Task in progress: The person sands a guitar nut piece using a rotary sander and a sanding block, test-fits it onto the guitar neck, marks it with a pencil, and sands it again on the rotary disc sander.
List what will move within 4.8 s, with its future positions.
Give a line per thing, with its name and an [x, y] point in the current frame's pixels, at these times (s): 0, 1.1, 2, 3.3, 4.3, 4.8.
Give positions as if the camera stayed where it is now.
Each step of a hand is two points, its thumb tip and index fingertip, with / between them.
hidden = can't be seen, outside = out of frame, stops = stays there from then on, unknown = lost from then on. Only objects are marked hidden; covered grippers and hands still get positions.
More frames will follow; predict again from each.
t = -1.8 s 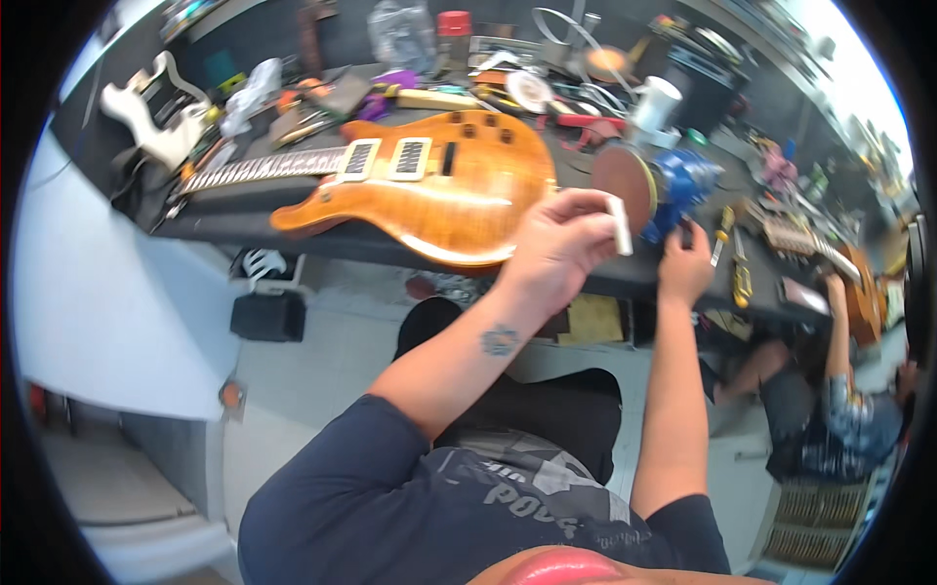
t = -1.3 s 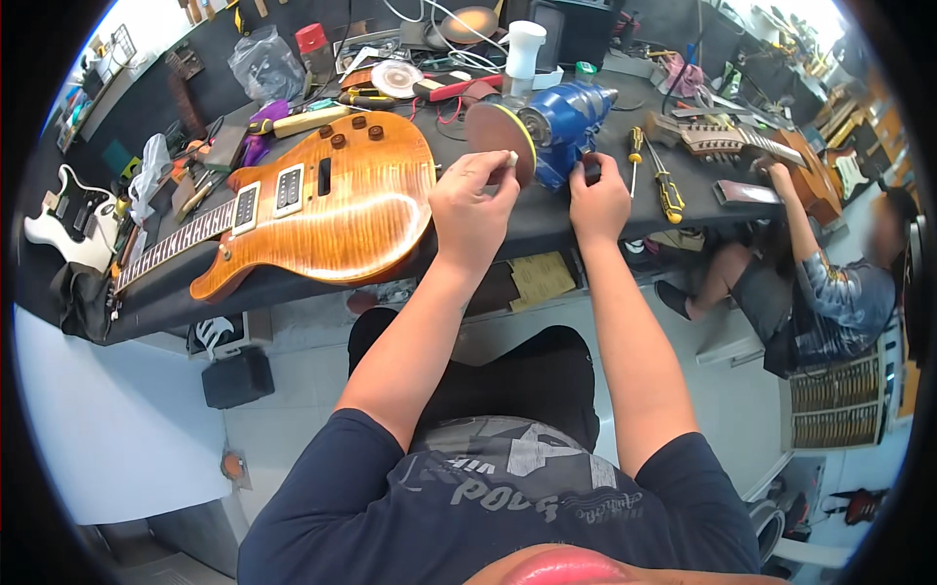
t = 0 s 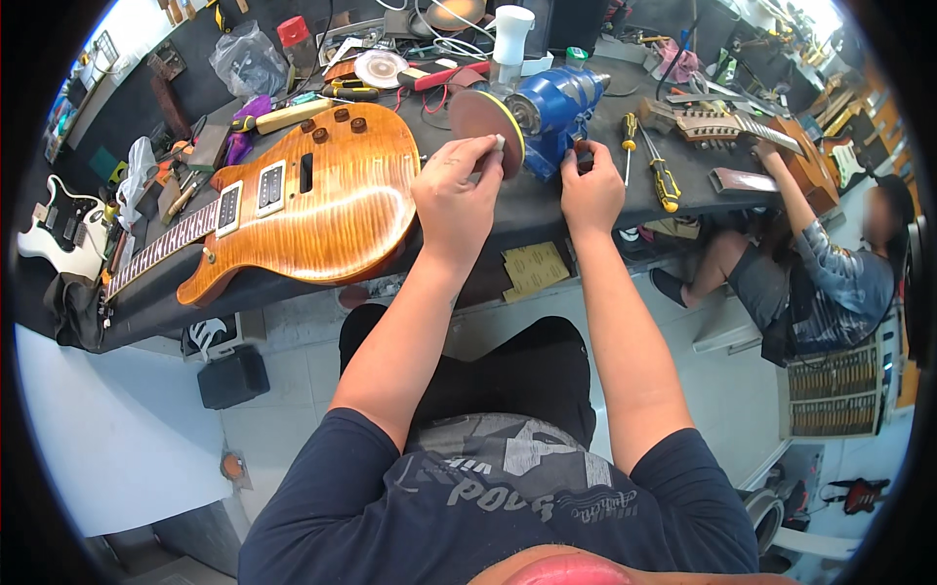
white guitar nut blank: [499, 142] [500, 135] [479, 115] [476, 124] [475, 120] [477, 136]
left hand: [497, 159]/[497, 143] [495, 153]/[495, 137] [479, 127]/[477, 111] [474, 135]/[471, 119] [475, 131]/[472, 115] [477, 143]/[473, 131]

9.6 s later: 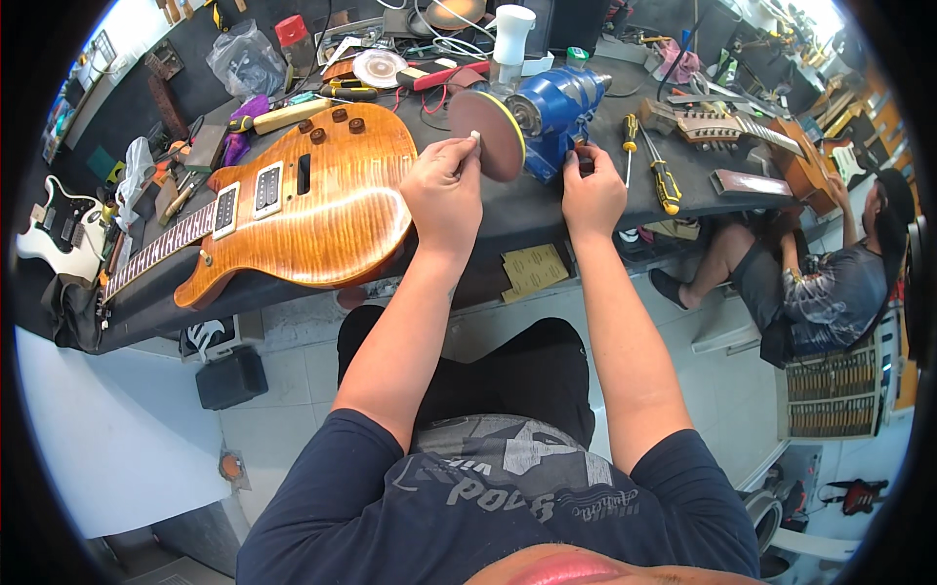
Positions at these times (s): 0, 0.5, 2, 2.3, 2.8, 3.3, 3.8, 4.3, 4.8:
white guitar nut blank: [474, 137] [469, 124] [460, 135] [466, 185] [429, 284] [414, 420] [247, 304] [103, 330] [109, 299]
left hand: [475, 148]/[475, 140] [470, 136]/[471, 127] [460, 143]/[458, 133] [450, 186]/[446, 166] [385, 277]/[441, 214] [348, 390]/[411, 275] [234, 313]/[227, 268] [104, 334]/[100, 332] [108, 305]/[105, 300]
right hand: [572, 153]/[579, 152] [572, 155]/[579, 154] [567, 154]/[571, 151] [567, 154]/[581, 147] [572, 152]/[590, 148] [573, 151]/[589, 147] [583, 150]/[596, 144] [610, 151]/[625, 143] [631, 154]/[651, 148]

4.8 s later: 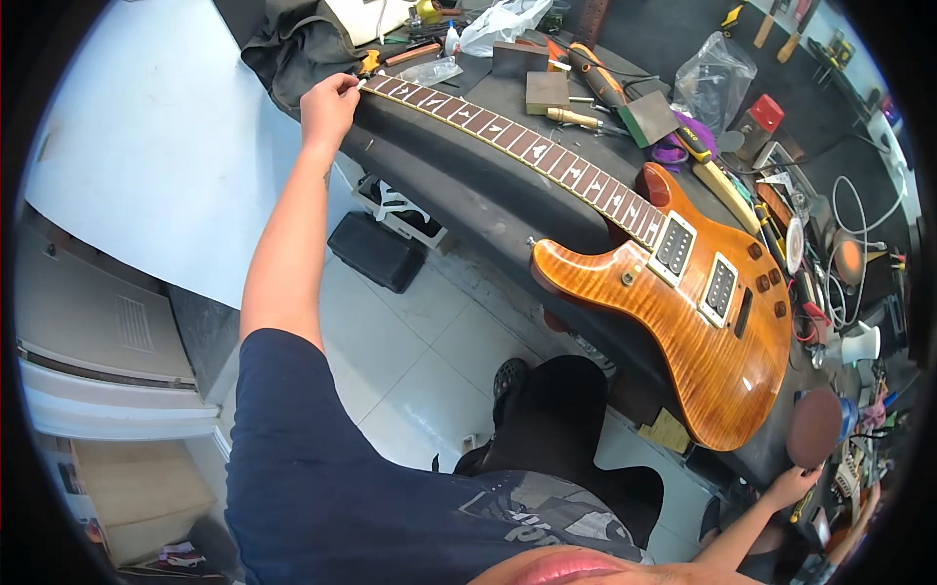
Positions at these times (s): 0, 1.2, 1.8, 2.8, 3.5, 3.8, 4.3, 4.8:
white guitar nut blank: [360, 83] [377, 73] [380, 73] [384, 69] hidden hidden hidden hidden
left hand: [354, 87]/[354, 79] [359, 85]/[369, 70] [364, 87]/[377, 70] [377, 84]/[382, 70] [365, 91]/[373, 68] [367, 90]/[368, 65] [362, 92]/[347, 69] [360, 92]/[347, 69]
right hand: [810, 455]/[818, 458] [811, 457]/[822, 460] [662, 480]/[691, 444] [448, 147]/[441, 99] [376, 71]/[394, 61] [372, 68]/[385, 65] [394, 60]/[393, 58] [399, 55]/[399, 53]

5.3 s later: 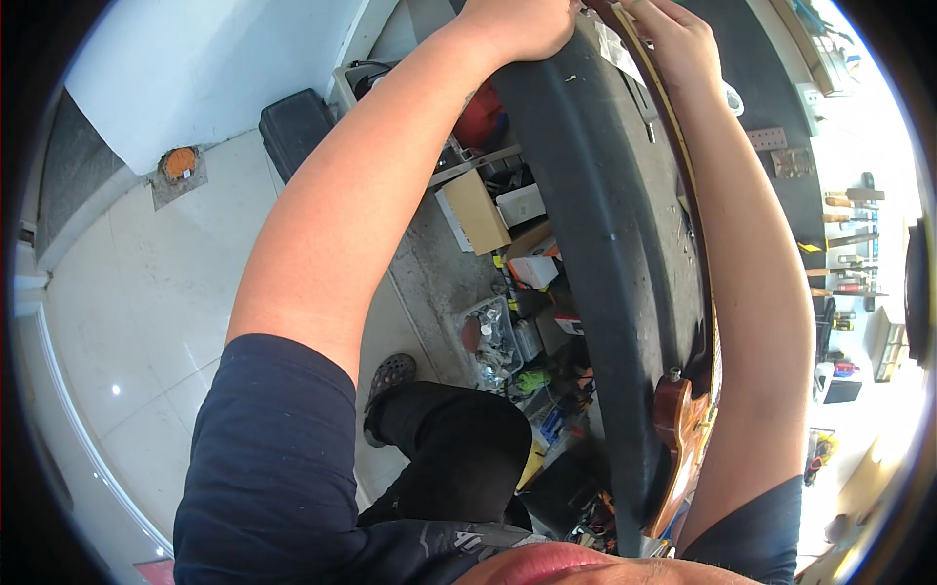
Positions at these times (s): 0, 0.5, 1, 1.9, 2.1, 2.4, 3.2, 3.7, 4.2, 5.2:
white guitar nut blank: hidden hidden [654, 3] [605, 576] [608, 577] [601, 578] [583, 566] [582, 562] [568, 542] [572, 563]
left hand: [573, 1]/outside [577, 1]/outside [541, 8]/outside [602, 572]/[606, 560] [606, 573]/[611, 560] [599, 575]/[604, 566] [584, 567]/[592, 556] [582, 564]/[587, 557] [564, 548]/[571, 538] [571, 565]/[577, 559]
right hand: [627, 7]/[626, 13] outside/[629, 12] [646, 11]/[655, 4] [588, 584]/[631, 583] outside/[628, 583] outside/[608, 584] [638, 572]/[650, 566] [663, 508]/[688, 525] [670, 496]/[680, 511] [652, 520]/[666, 530]

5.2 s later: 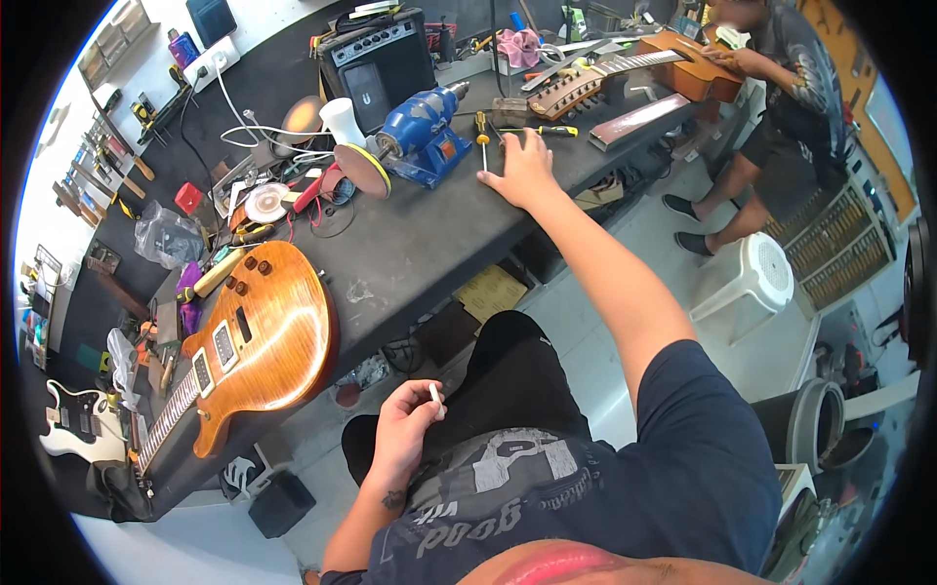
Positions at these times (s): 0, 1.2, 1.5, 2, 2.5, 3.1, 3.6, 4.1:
white guitar nut blank: [436, 398] [436, 397] [418, 400] [399, 331] [417, 229] [404, 245] [544, 155] [442, 224]
long sanding block: [640, 120] [640, 120] [641, 117] [521, 190] [482, 206] [472, 200] stops
small yellow and black screwdriver: [483, 137] [465, 119] stops
pair of yellow and black screwdrivers: [548, 132] [488, 132] stops
left hand: [436, 403]/[438, 385] [437, 403]/[439, 388] [418, 405]/[414, 390] [398, 345]/[396, 324] [405, 242]/[409, 230] [394, 256]/[401, 248] [526, 173]/[529, 169] [434, 233]/[447, 222]
right hand: [478, 177]/[505, 135] [506, 130]/[510, 123] [608, 125]/[602, 110] [474, 241]/[436, 219] [463, 221]/[454, 204] [422, 238]/[412, 240] [549, 158]/[536, 155] [455, 220]/[451, 219]

